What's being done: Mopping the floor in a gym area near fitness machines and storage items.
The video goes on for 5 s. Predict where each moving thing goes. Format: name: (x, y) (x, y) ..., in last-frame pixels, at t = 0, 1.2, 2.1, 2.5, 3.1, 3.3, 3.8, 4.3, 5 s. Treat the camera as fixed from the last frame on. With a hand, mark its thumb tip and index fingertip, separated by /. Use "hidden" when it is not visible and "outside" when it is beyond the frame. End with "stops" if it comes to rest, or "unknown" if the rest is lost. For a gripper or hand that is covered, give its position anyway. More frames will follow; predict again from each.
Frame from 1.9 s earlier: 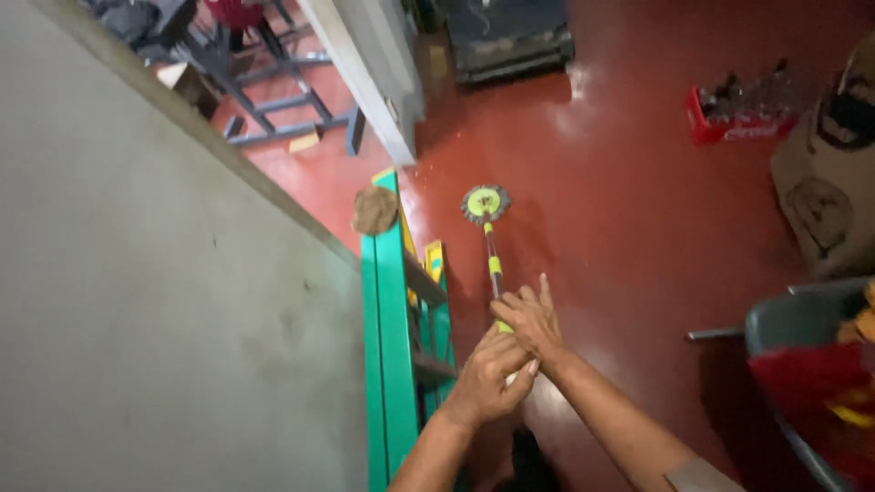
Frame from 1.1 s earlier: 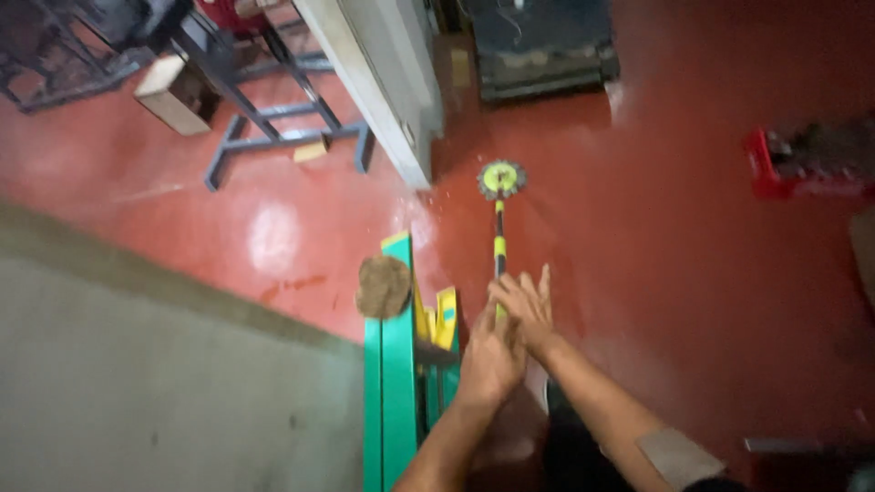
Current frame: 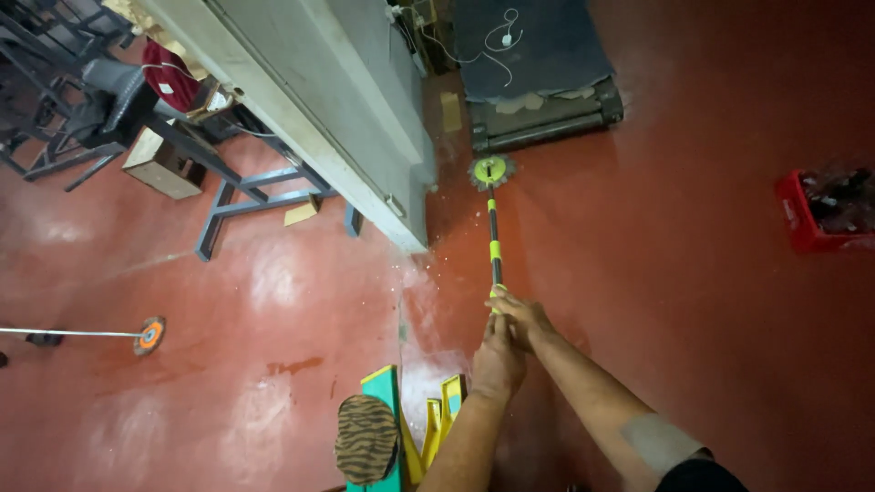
lime green spin mop: (495, 243) outside outside outside outside outside outside outside (649, 308)
left hand: (514, 338)/(505, 316) outside outside outside unknown
right hand: (500, 319)/(489, 301) outside outside outside outside outside outside outside (647, 415)/(629, 383)

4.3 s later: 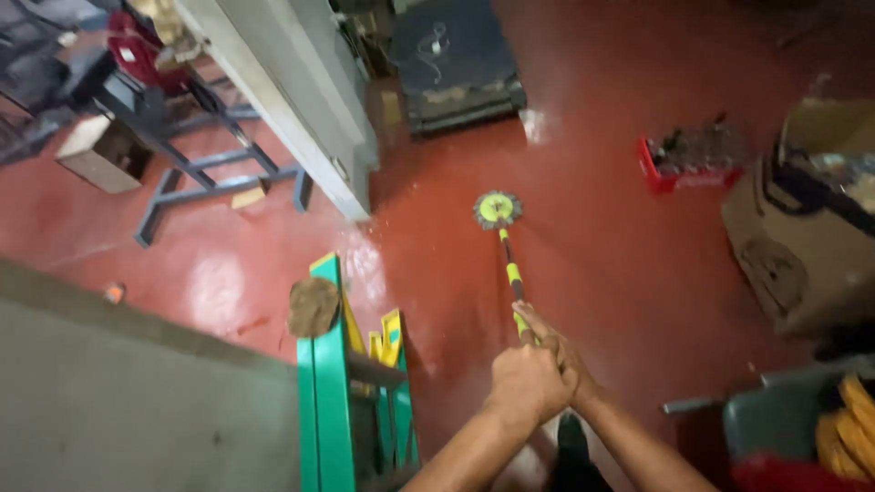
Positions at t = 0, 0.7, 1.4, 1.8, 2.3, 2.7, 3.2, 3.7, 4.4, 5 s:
lime green spin mop: (513, 271) (495, 137) (465, 95) (470, 108) (506, 135) (534, 167) (496, 131) (469, 111) (510, 158) (540, 230)
left hand: (570, 364)/(544, 339) (529, 203)/(509, 190) (488, 142)/(474, 126) (494, 155)/(484, 150) (549, 209)/(546, 161) (592, 250)/(599, 217) (544, 193)/(545, 168) (494, 170)/(495, 135) (549, 256)/(554, 209) (583, 328)/(602, 287)
right hand: (524, 345)/(520, 307) (499, 205)/(489, 191) (480, 151)/(479, 150) (486, 170)/(485, 175) (520, 199)/(512, 190) (555, 232)/(548, 215) (524, 180)/(515, 183) (472, 169)/(481, 166) (529, 190)/(520, 217) (563, 303)/(563, 298)

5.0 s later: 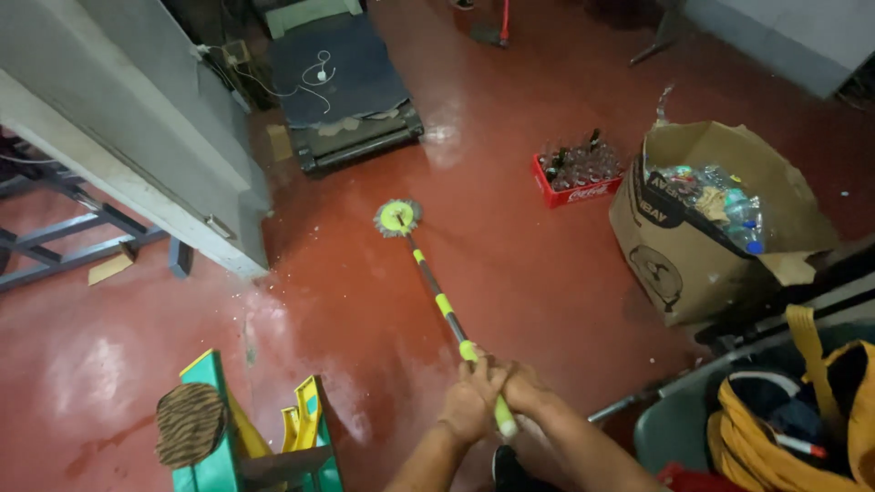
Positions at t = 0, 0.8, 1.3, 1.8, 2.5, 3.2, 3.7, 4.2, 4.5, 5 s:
lime green spin mop: (442, 302) (456, 472) outside outside (489, 455) (463, 277) (454, 198) (420, 149) (421, 132) (452, 144)
left hand: (496, 410)/(509, 364) outside outside outside outside (508, 358)/(522, 327) (504, 281)/(504, 237) (458, 206)/(463, 175) (461, 190)/(470, 158) (504, 197)/(506, 148)
right hand: (475, 377)/(476, 368) outside outside outside outside (493, 339)/(495, 338) (481, 242)/(487, 270) (445, 204)/(449, 204) (448, 169)/(447, 185) (478, 193)/(476, 188)

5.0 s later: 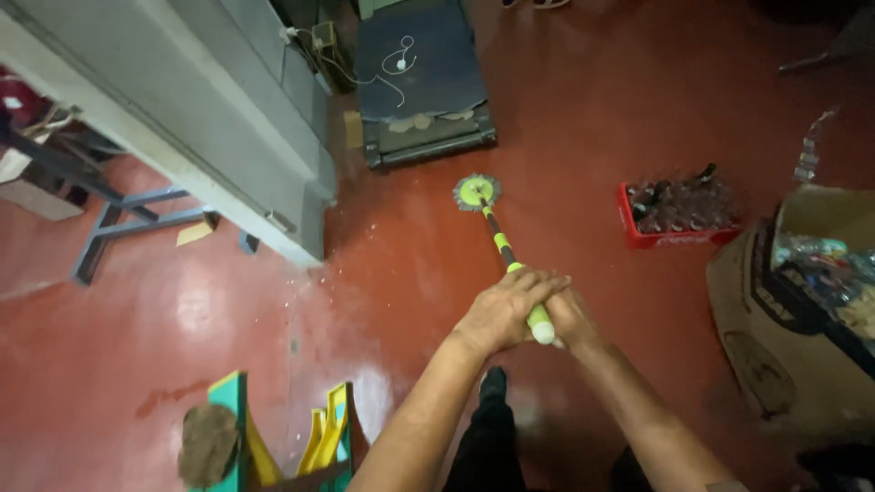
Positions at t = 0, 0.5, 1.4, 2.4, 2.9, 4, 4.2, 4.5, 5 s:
lime green spin mop: (502, 242) (557, 371) outside outside outside outside hidden outside outside
left hand: (553, 338)/(567, 277) outside/(657, 435) outside outside outside unknown
right hand: (527, 301)/(527, 289) (571, 424)/(577, 392) outside outside outside outside outside outside outside

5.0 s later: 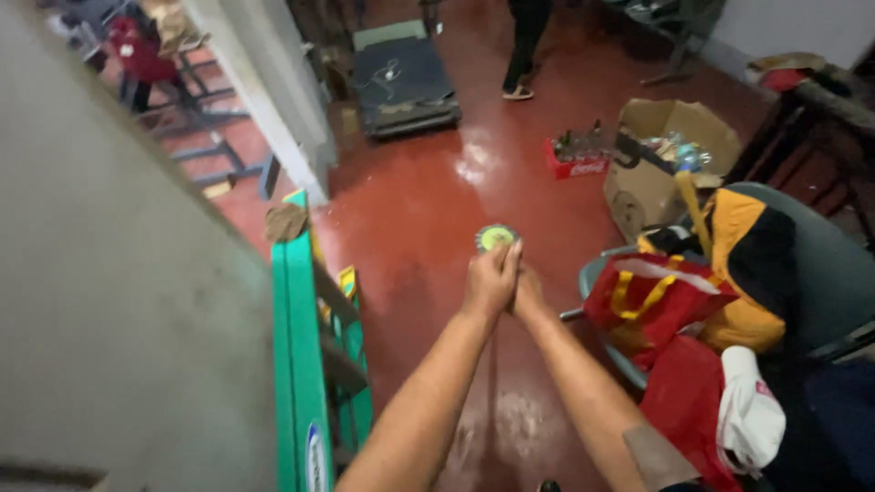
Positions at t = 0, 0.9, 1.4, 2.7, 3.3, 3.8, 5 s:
lime green spin mop: (496, 241) (486, 256) (496, 205) (502, 194) (511, 154) (483, 214) (542, 141)
left hand: (518, 245)/(512, 255) (513, 273)/(511, 281) (510, 223)/(508, 226) (512, 225)/(510, 228) (521, 190)/(519, 195) (488, 274)/(483, 279) (547, 183)/(545, 184)
right hand: (494, 273)/(495, 262) (491, 293)/(496, 286) (492, 247)/(489, 247) (499, 239)/(494, 248) (502, 196)/(503, 202) (461, 280)/(463, 266) (535, 181)/(530, 185)

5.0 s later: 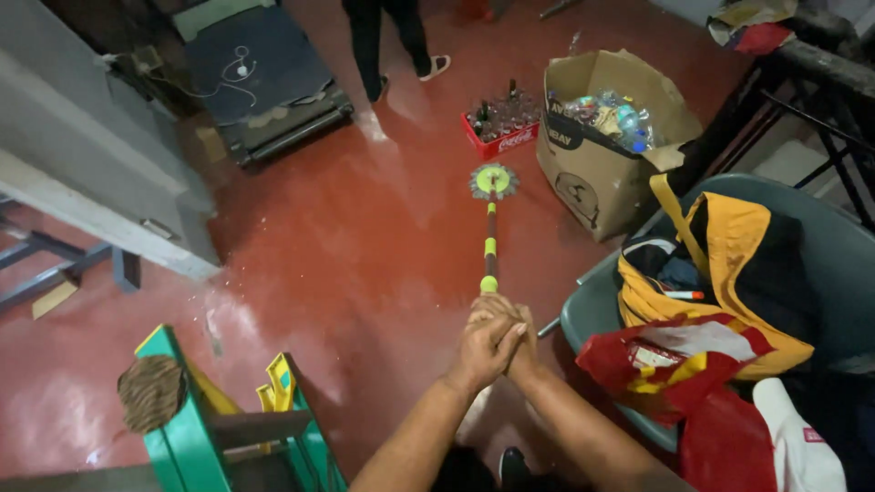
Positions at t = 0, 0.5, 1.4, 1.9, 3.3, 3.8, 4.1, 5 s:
lime green spin mop: (489, 246) (467, 203) (502, 344) (451, 475) (496, 284) (438, 432) outside outside
left hand: (521, 331)/(519, 328) (495, 272)/(490, 274) (533, 473)/(525, 466) outside (500, 395)/(493, 394) outside outside outside
right hand: (496, 304)/(489, 308) (451, 268)/(452, 268) (470, 438)/(472, 431) outside (460, 369)/(467, 369) outside outside outside

